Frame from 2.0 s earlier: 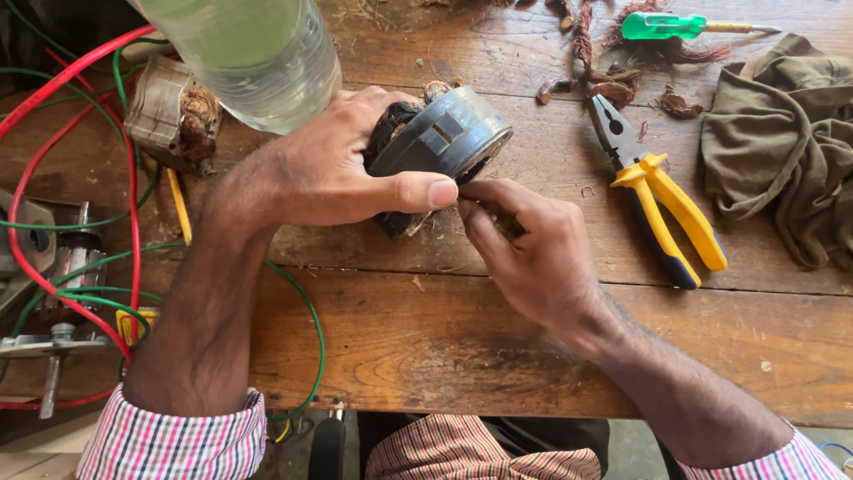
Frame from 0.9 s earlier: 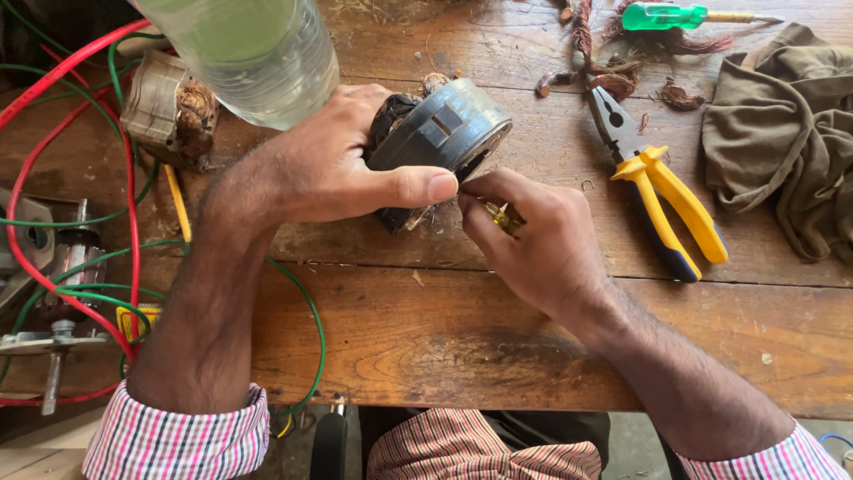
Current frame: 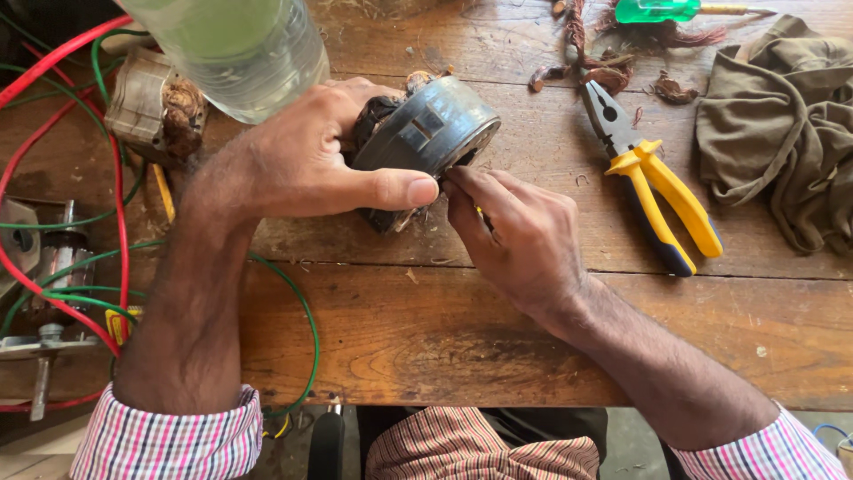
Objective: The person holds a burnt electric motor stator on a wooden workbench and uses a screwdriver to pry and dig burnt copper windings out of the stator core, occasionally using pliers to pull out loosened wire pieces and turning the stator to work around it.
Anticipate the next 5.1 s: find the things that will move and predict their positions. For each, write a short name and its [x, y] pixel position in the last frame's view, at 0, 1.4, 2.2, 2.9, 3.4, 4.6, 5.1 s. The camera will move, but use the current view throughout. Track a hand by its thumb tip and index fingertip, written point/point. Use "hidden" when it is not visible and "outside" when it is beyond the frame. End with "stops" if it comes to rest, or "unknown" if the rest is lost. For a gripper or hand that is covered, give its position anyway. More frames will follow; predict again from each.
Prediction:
small yellow screwdriver: [485, 220] [505, 214] [498, 209] [493, 213] [501, 217] [512, 193] [505, 216]
left hand: [421, 198]/[410, 148] [425, 197]/[409, 100] [426, 196]/[405, 107] [425, 195]/[410, 120] [424, 195]/[405, 150] [437, 192]/[413, 158] [436, 196]/[410, 150]
right hand: [455, 199]/[451, 169] [482, 209]/[483, 201] [475, 211]/[478, 198] [468, 210]/[470, 197] [475, 216]/[480, 202] [479, 196]/[489, 187] [478, 217]/[491, 211]

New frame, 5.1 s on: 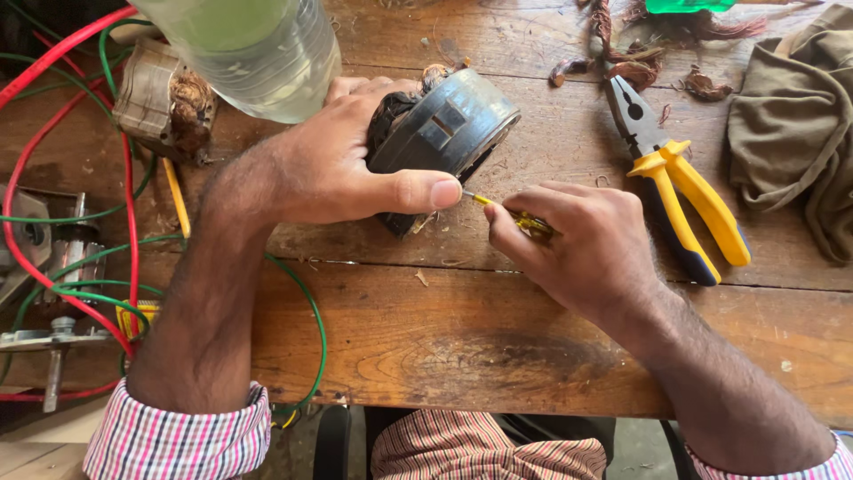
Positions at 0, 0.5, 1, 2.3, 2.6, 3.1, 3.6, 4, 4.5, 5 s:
small yellow screwdriver: [520, 219] [520, 218] [519, 216] [519, 213] [518, 217] [517, 216] [526, 200] [516, 215] [516, 213] [510, 206]
left hand: [448, 199]/[422, 147] [450, 196]/[420, 157] [450, 195]/[421, 149] [445, 193]/[421, 153] [448, 195]/[434, 137] [445, 194]/[432, 128] [445, 196]/[426, 155] [446, 196]/[417, 161] [452, 196]/[436, 138] [448, 199]/[426, 158]
right hand: [492, 219]/[505, 212] [488, 215]/[498, 209] [496, 210]/[496, 213] [485, 209]/[491, 201] [483, 212]/[491, 201] [482, 208]/[491, 205] [490, 190]/[502, 183] [482, 208]/[493, 205] [482, 206]/[488, 203] [473, 199]/[475, 193]

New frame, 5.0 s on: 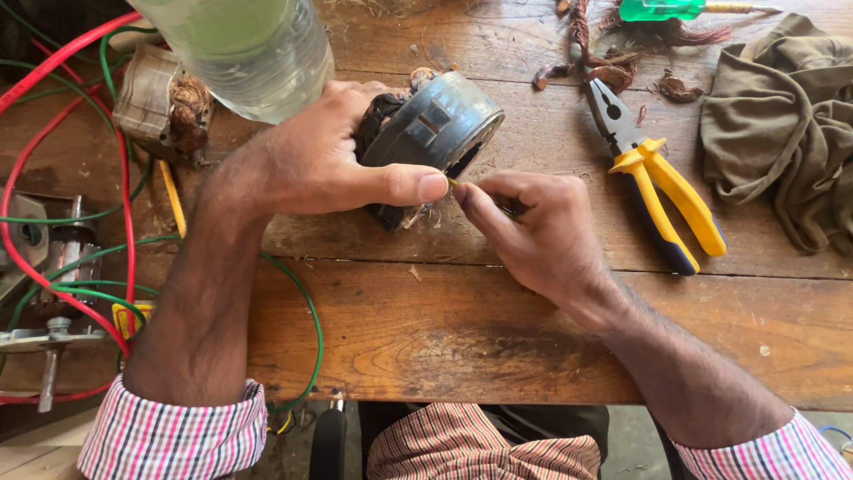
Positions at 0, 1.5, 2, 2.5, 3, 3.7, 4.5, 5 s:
blue-grey motor stator with burnt windings: [425, 140] [429, 147] [423, 124] [422, 123] [427, 119] [438, 126] [438, 130] [433, 133]
small yellow screwdriver: [496, 201] hidden [505, 282] [446, 216] [448, 204] [477, 239] [624, 267] [616, 266]
left hand: [436, 191]/[415, 156] [446, 142]/[444, 54] [462, 125]/[418, 62] [452, 111]/[435, 46] [480, 97]/[440, 57] [483, 103]/[450, 67] [476, 104]/[449, 65] [451, 107]/[449, 62]
right hand: [461, 195]/[463, 190] outside [466, 265]/[462, 234] [440, 202]/[457, 181] [439, 215]/[449, 189] [436, 235]/[452, 188] [572, 260]/[591, 198] [651, 210]/[686, 203]

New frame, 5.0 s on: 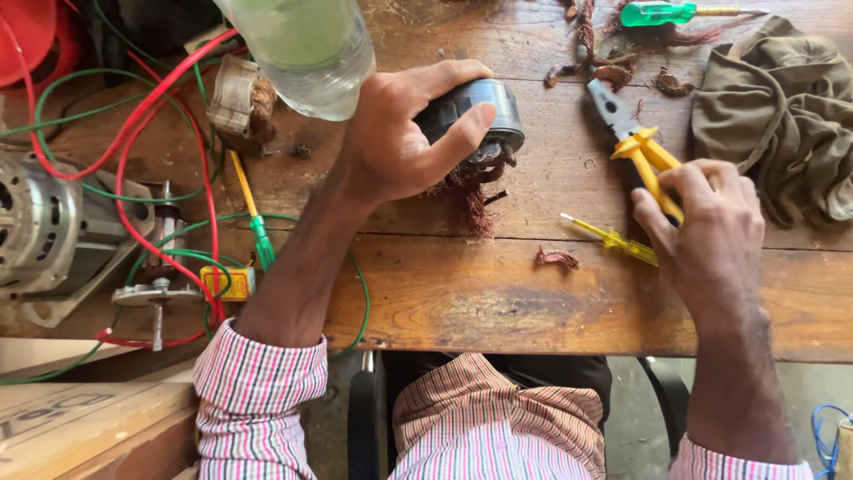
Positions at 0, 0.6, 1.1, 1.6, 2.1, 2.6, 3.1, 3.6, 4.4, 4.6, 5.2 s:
blue-grey motor stator with burnt windings: [472, 131] [473, 121] [473, 122] [473, 122] [475, 121] [476, 123] [480, 120] [481, 122] [487, 125] [486, 126] [465, 106]
yellow-handled pliers: [641, 149] [480, 244] [475, 217] [494, 229] [486, 219] [492, 216] [498, 222] [502, 244] [509, 249] [511, 241] [525, 226]
left hand: [488, 111]/[485, 76] [487, 101]/[479, 69] [489, 105]/[480, 68] [486, 100]/[479, 66] [488, 103]/[482, 65] [489, 100]/[482, 66] [491, 91]/[481, 64] [486, 91]/[479, 63] [497, 105]/[486, 69] [497, 110]/[487, 70] [455, 51]/[458, 43]
right hand: [646, 193]/[676, 187] [515, 311]/[478, 302] [506, 270]/[476, 266] [514, 290]/[505, 278] [536, 281]/[485, 265] [516, 277]/[509, 259] [514, 280]/[521, 262] [514, 306]/[525, 287] [549, 311]/[512, 281] [552, 295]/[521, 269] [542, 282]/[535, 276]

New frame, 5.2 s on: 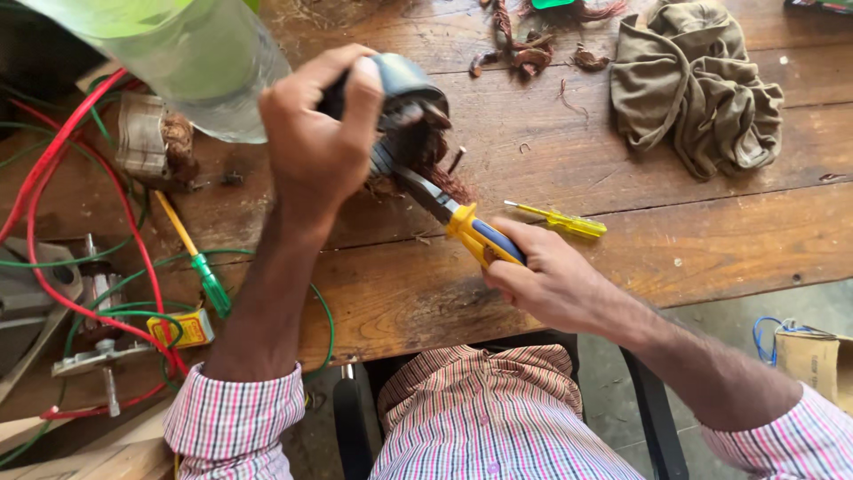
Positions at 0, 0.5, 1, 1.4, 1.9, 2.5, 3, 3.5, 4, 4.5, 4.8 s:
blue-grey motor stator with burnt windings: [389, 117] [368, 112] [390, 118] [406, 123] [424, 132] [414, 136] [410, 140] [413, 139] [408, 135] [415, 137] [416, 137]
yellow-handled pliers: [468, 225] [469, 208] [537, 234] [611, 218] [590, 228] [630, 198] [617, 154] stops
left hand: [368, 66]/[371, 54] [323, 40]/[336, 56] [364, 64]/[367, 53] [394, 83]/[391, 72] [424, 98]/[416, 79] [418, 114]/[400, 129] [413, 121]/[405, 143] [421, 117]/[401, 105] [420, 122]/[403, 116] [419, 120]/[398, 127] [419, 121]/[400, 125]
right hand: [494, 272]/[487, 267] [494, 248]/[499, 227] [570, 284]/[549, 253] [624, 272]/[608, 236] [615, 281]/[595, 246] [638, 247]/[631, 214] [604, 181]/[624, 159] [416, 199]/[424, 164] [414, 198]/[405, 171] [475, 205]/[462, 210] [474, 233]/[470, 210]

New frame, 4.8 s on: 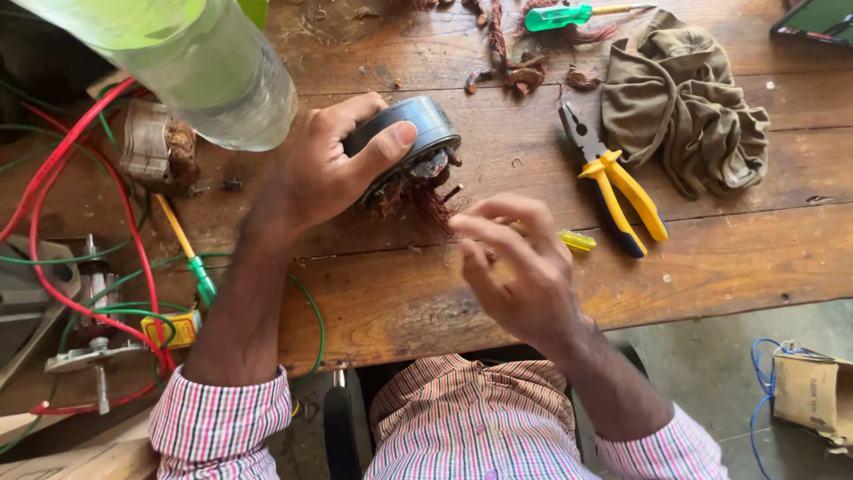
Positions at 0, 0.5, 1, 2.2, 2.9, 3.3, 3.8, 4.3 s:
small yellow screwdriver: [568, 239] [568, 239] [568, 239] [568, 239] [503, 223] [464, 214] stops
left hand: [405, 135]/[390, 139] [408, 131]/[392, 131] [452, 148]/[415, 92] [437, 136]/[411, 96] [430, 138]/[411, 93] stops
right hand: [460, 247]/[455, 224] [414, 209]/[430, 196] [416, 219]/[429, 193] [447, 232]/[446, 211] [503, 237]/[508, 213] [443, 215]/[447, 195] [442, 214]/[443, 198] [442, 209]/[439, 200]

